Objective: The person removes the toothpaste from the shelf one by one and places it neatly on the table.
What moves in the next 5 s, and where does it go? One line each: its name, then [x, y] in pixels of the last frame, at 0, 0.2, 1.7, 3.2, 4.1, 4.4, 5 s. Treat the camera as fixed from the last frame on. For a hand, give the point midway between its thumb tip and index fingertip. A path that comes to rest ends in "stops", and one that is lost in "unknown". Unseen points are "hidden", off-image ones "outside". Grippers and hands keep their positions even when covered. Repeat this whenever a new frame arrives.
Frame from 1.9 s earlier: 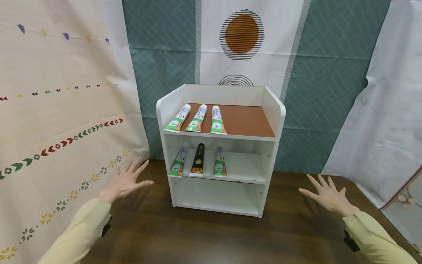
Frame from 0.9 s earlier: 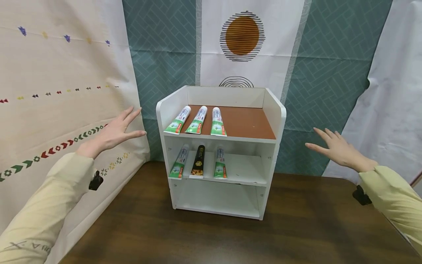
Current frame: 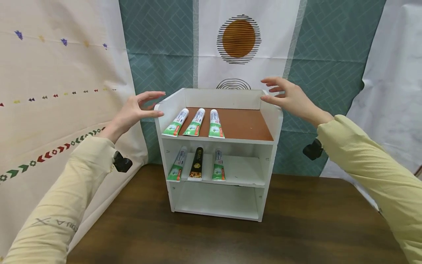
green and white toothpaste tube: [215, 124] [215, 124] [213, 125] [244, 101] [297, 106] [303, 118] [303, 164]
right hand: [262, 89] [246, 92] [208, 125] [241, 98] [297, 104] [304, 116] [302, 163]

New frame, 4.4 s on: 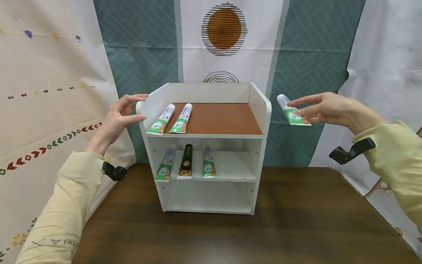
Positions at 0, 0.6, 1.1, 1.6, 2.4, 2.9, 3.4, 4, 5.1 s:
green and white toothpaste tube: [291, 111] [294, 157] [289, 182] [288, 196] [285, 198] stops
right hand: [292, 109] [291, 156] [285, 183] [286, 198] [283, 201] [285, 202] [285, 190] [284, 153] [261, 82]

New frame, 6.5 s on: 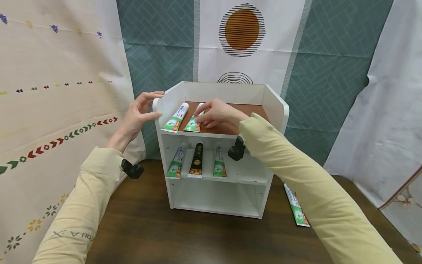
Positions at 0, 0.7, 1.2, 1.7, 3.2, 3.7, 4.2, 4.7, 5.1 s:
green and white toothpaste tube: [196, 118] [198, 117] [220, 105] [261, 90] [321, 179] [318, 201] [313, 204] stops
right hand: [193, 118] [190, 119] [214, 105] [256, 90] [321, 183] [315, 207] [311, 210] [309, 210] [311, 204]

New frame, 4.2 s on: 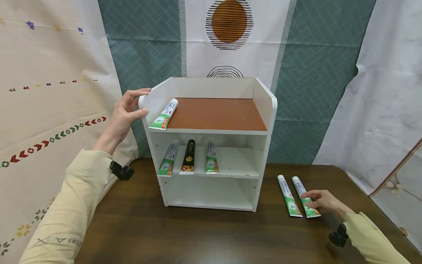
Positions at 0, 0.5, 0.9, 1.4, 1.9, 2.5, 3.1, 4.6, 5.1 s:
right hand: [303, 202] [302, 202] [303, 196] [308, 163] [312, 131] [305, 98] [280, 76] [169, 110] [157, 114]

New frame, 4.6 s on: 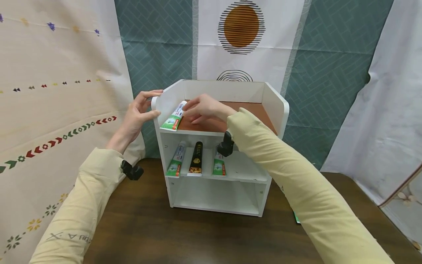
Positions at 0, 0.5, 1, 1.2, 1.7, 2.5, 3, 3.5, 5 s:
green and white toothpaste tube: [175, 116] [174, 117] [174, 118] [176, 118] [183, 114] [219, 102] [249, 89] [277, 85] [336, 144]
right hand: [180, 112] [168, 115] [167, 119] [167, 118] [177, 113] [215, 101] [246, 88] [278, 83] [341, 146]

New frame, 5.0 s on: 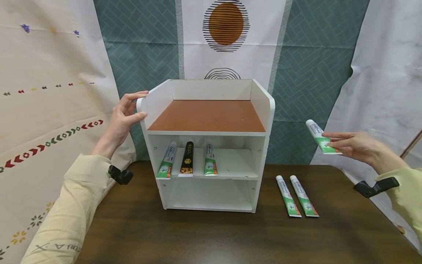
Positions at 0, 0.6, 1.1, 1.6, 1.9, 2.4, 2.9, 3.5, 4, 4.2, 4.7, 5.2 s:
green and white toothpaste tube: [321, 138] [315, 168] [313, 184] [313, 190] [312, 192] [314, 191] [315, 190] [311, 192] stops
right hand: [327, 140] [322, 172] unknown

